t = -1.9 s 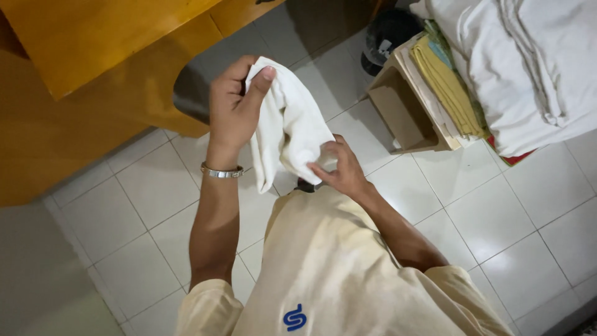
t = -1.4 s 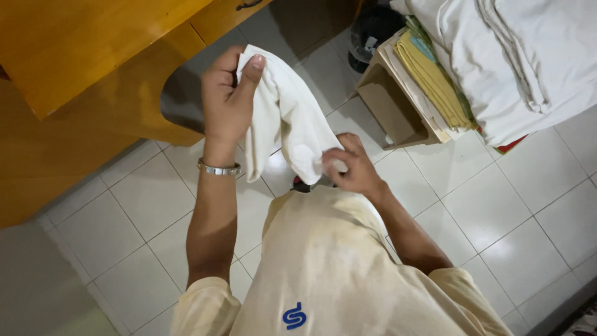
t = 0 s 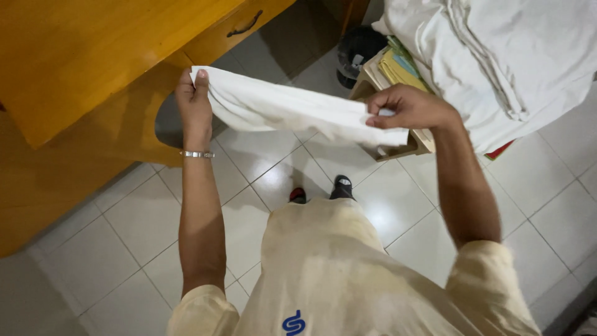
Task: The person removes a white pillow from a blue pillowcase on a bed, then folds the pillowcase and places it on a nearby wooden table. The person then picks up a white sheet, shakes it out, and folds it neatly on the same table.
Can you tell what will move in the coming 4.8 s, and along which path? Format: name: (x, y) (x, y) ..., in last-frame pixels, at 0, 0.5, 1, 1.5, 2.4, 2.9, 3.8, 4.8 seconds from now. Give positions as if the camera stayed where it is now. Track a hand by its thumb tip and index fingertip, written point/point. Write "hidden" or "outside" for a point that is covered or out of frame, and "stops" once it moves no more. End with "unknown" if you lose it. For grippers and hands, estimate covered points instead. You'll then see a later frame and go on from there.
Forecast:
white pillowcase cloth: (297, 110) (321, 118) (360, 99) (365, 94) (366, 122) (373, 133) (384, 134) (369, 137)
left hand: (202, 71)/(208, 73) (265, 83)/(254, 61) (347, 136)/(335, 130) (362, 144)/(358, 133) (322, 125)/(317, 124) (326, 146)/(331, 140) (322, 147)/(326, 146) (320, 137)/(305, 149)
right hand: (374, 128)/(376, 125) (355, 90)/(347, 64) (403, 62)/(395, 52) (417, 60)/(412, 46) (414, 108)/(406, 95) (410, 112)/(407, 102) (426, 105)/(421, 103) (427, 102)/(419, 104)

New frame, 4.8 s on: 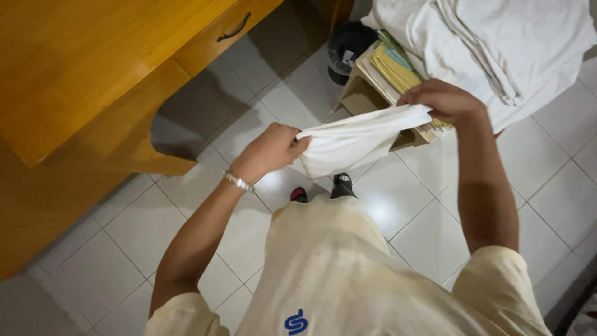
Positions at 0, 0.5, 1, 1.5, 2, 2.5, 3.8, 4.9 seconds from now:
white pillowcase cloth: (356, 138) (346, 129) (341, 133) (350, 133) (339, 147) (368, 164) (403, 209) (397, 143)
left hand: (306, 143)/(293, 155) (280, 137)/(284, 132) (285, 132)/(283, 127) (291, 127)/(292, 107) (295, 113)/(314, 111) (337, 132)/(348, 129) (332, 184)/(336, 172) (373, 89)/(364, 78)
right hand: (411, 99)/(403, 101) (394, 154)/(383, 118) (402, 121)/(394, 116) (402, 120)/(406, 99) (384, 186)/(390, 141) (387, 207)/(403, 167) (480, 214)/(488, 219) (452, 161)/(469, 171)

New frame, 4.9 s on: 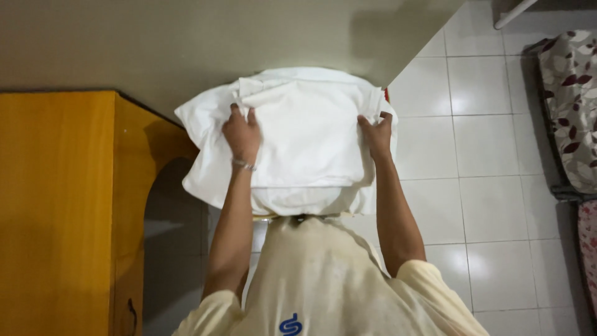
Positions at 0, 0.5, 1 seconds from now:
right hand: (359, 117)/(379, 114) (360, 115)/(381, 104) (373, 140)/(380, 137)

